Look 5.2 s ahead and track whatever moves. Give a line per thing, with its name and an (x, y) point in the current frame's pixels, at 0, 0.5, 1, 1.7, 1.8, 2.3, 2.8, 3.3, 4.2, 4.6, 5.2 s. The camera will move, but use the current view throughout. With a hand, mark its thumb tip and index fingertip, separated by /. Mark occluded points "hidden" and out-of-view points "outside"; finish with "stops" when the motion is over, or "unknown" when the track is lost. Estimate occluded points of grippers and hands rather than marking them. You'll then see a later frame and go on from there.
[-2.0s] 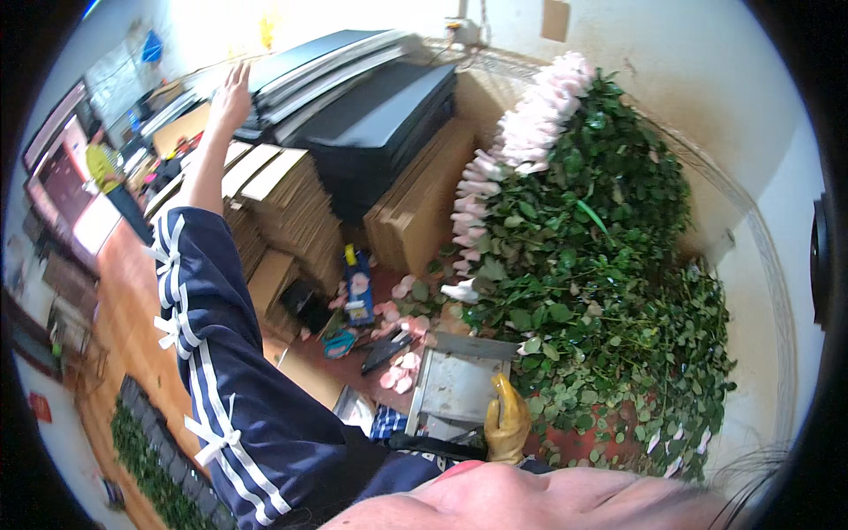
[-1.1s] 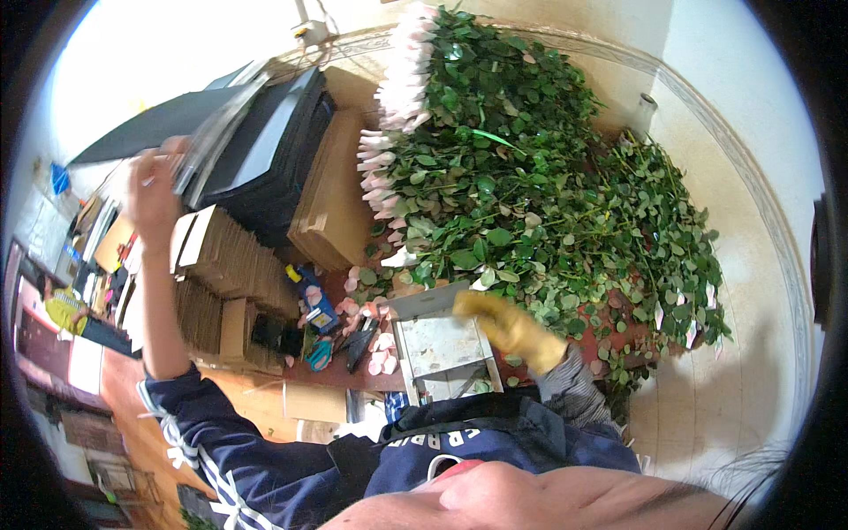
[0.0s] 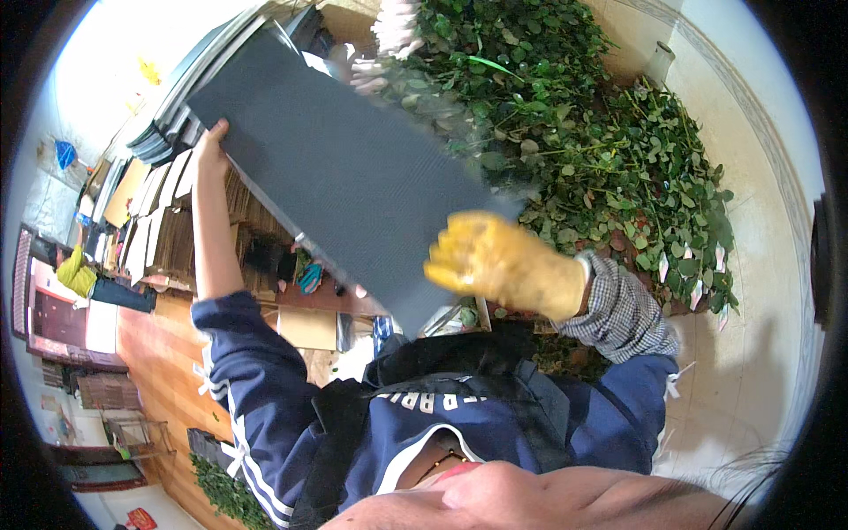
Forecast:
black corrugated wrapping sheet with clear film: (347, 179) (389, 177) (408, 248) (444, 275) (452, 284) (440, 257) (430, 264) (430, 270) (422, 262) (439, 249) (431, 250)
small brown cardboard piece: (227, 253) (227, 253) (227, 253) (227, 253) (227, 253) (227, 253) (227, 253) (275, 266) (371, 264) (404, 263) (411, 264)
left hand: (226, 117)/(229, 115) (306, 166)/(319, 151) (374, 273)/(366, 281) (444, 299)/(435, 253) (443, 302)/(432, 261) (432, 280)/(431, 250) (241, 266)/(222, 267) (281, 289)/(286, 252) (403, 270)/(399, 280) (411, 282)/(403, 276) (415, 282)/(403, 275)
right hand: (458, 272)/(437, 264) (427, 113)/(402, 106) (433, 240)/(434, 233) (417, 232)/(413, 214) (403, 243)/(378, 221) (439, 266)/(422, 230) (457, 285)/(428, 246) (461, 280)/(429, 249) (433, 275)/(419, 258) (428, 311)/(418, 289) (519, 153)/(514, 152)

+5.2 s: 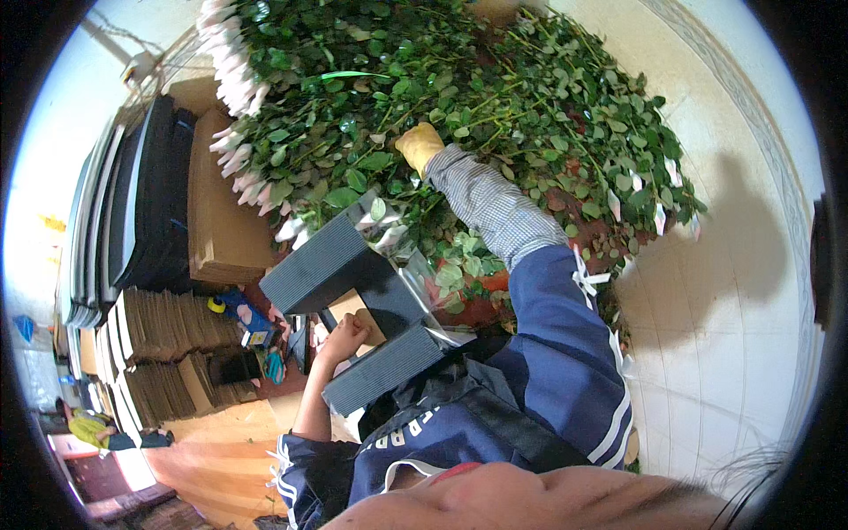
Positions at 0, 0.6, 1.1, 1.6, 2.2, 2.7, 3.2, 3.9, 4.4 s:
bunch of leafy pink roses: (384, 179) (336, 217) (431, 280) (421, 291) (418, 293) (425, 299) (423, 293) (433, 290) (425, 295)
left hand: (369, 329)/(355, 325) (368, 324)/(366, 323) (367, 330)/(371, 310) (370, 347)/(366, 337) (374, 358)/(372, 341) (369, 350)/(365, 326) (363, 344)/(364, 323) (364, 347)/(359, 321) (358, 350)/(354, 329)
right hand: (412, 152)/(408, 152) (396, 113)/(372, 109) (495, 251)/(482, 233) (493, 249)/(486, 251) (417, 227)/(416, 220) (436, 186)/(434, 172) (456, 158)/(445, 144) (524, 233)/(525, 213) (552, 232)/(547, 224)

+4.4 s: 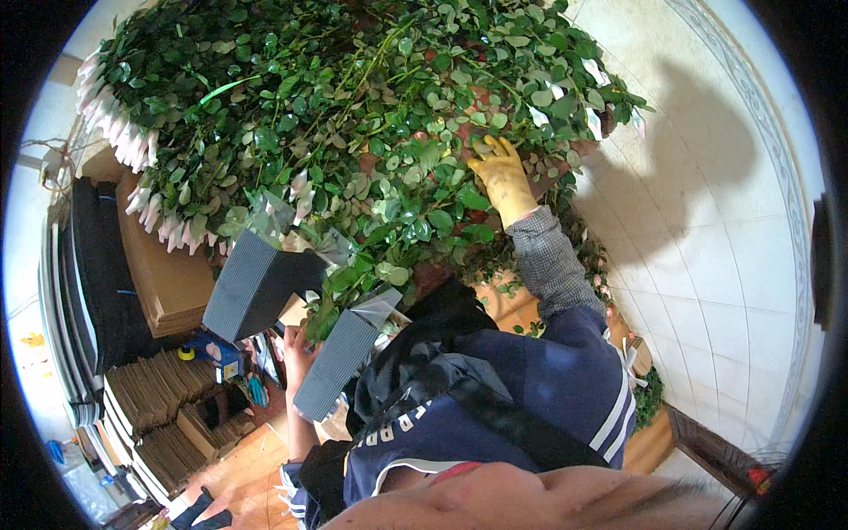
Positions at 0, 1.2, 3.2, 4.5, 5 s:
bunch of leafy pink roses: (364, 276) (371, 259) (333, 280) stops
bunch of long-stemmed pink roses: (510, 60) (502, 47) outside (226, 293) (230, 287)
white mesh bud sleeves: hidden hidden (562, 127) (291, 363) (309, 365)
left hand: (324, 348)/(313, 328) (324, 347)/(309, 323) (290, 339)/(280, 320) (257, 374)/(278, 335) (256, 384)/(260, 361)
right hand: (480, 171)/(473, 165) (483, 81)/(491, 65) (527, 18)/(524, 12) (274, 251)/(269, 242) (287, 229)/(279, 235)

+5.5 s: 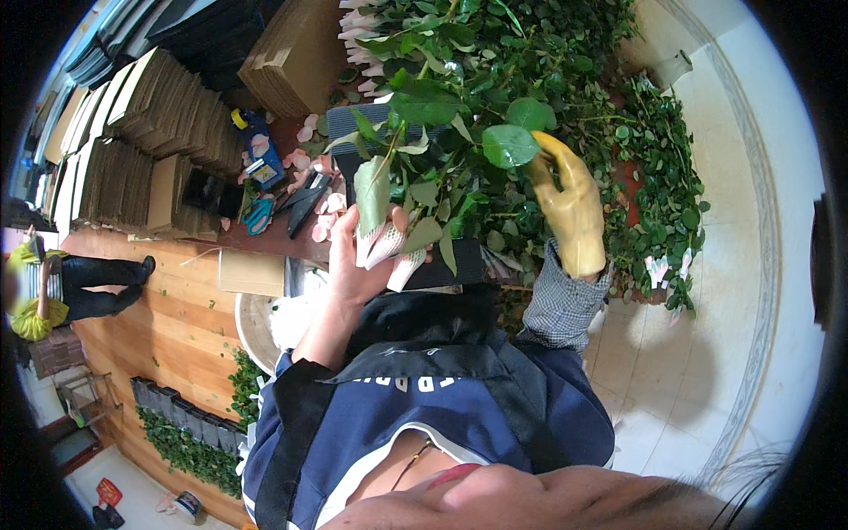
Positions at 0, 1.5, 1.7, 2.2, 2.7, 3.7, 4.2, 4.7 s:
bunch of long-stemmed pink roses: (437, 139) (450, 106) (445, 107) (454, 113) (541, 144) (580, 229) (492, 180) (483, 203)
white mesh bud sleeves: (387, 252) (406, 223) (410, 224) (414, 223) (480, 258) (446, 291) (403, 246) (372, 212)
left hand: (356, 201)/(392, 209) (394, 184)/(433, 200) (398, 182)/(434, 205) (400, 183)/(434, 200) (475, 216)/(506, 248) (448, 266)/(473, 278) (388, 178)/(402, 180) (384, 179)/(390, 187)
right hand: (521, 167)/(522, 137) (436, 216)/(422, 186) (468, 168)/(468, 149) (600, 152)/(608, 148) (483, 153)/(490, 133) (515, 181)/(529, 163) (514, 200)/(530, 185) (550, 218)/(558, 207)

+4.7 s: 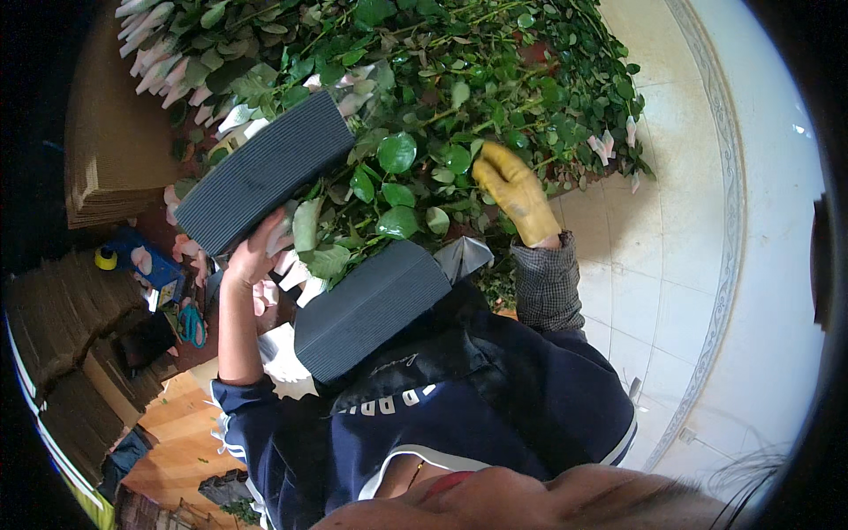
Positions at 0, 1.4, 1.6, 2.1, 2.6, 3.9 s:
bunch of long-stemmed pink roses: (391, 172) (322, 194) (349, 178) (351, 178) (351, 173) (362, 177)
white mesh bud sleeves: (285, 252) (287, 222) (293, 236) (294, 222) (280, 230) (291, 248)
left hand: (275, 214)/(286, 210) (294, 249)/(266, 232) (298, 244)/(264, 234) (310, 242)/(292, 234) (302, 265)/(301, 252) (296, 271)/(287, 273)
right hand: (474, 163)/(477, 141) (296, 272)/(264, 263) (333, 225)/(322, 210) (316, 230)/(308, 212) (318, 222)/(317, 208) (337, 248)/(338, 235)

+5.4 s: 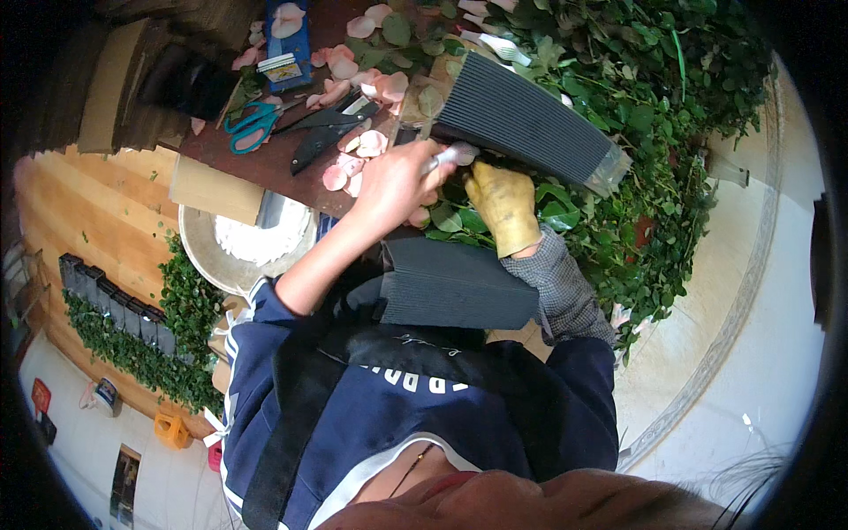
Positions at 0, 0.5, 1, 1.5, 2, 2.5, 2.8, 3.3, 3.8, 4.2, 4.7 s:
bunch of leafy pink roses: (470, 223) (470, 223) (470, 223) (470, 223) (459, 227) (449, 226) stops
bunch of long-stemmed pink roses: (543, 201) (538, 191) (534, 197) (524, 201) (522, 198) (520, 197) (523, 201) (537, 198) (528, 195) (528, 195) (529, 206)
left hand: (446, 170)/(426, 162) (197, 254)/(184, 254) (352, 193)/(350, 187) (379, 192)/(375, 196) (412, 217)/(417, 193) (406, 229)/(406, 204) (390, 160)/(386, 145) (421, 177)/(407, 154) (372, 168)/(364, 147) (371, 174)/(375, 167) (427, 180)/(431, 175)
right hand: (466, 176)/(476, 172) (474, 169)/(480, 163) (475, 181)/(477, 165) (431, 204)/(443, 184) (430, 204)/(438, 182) (426, 171)/(441, 169) (422, 190)/(444, 169) (450, 174)/(451, 152) (432, 186)/(434, 147) (435, 187)/(433, 145) (433, 186)/(437, 161)

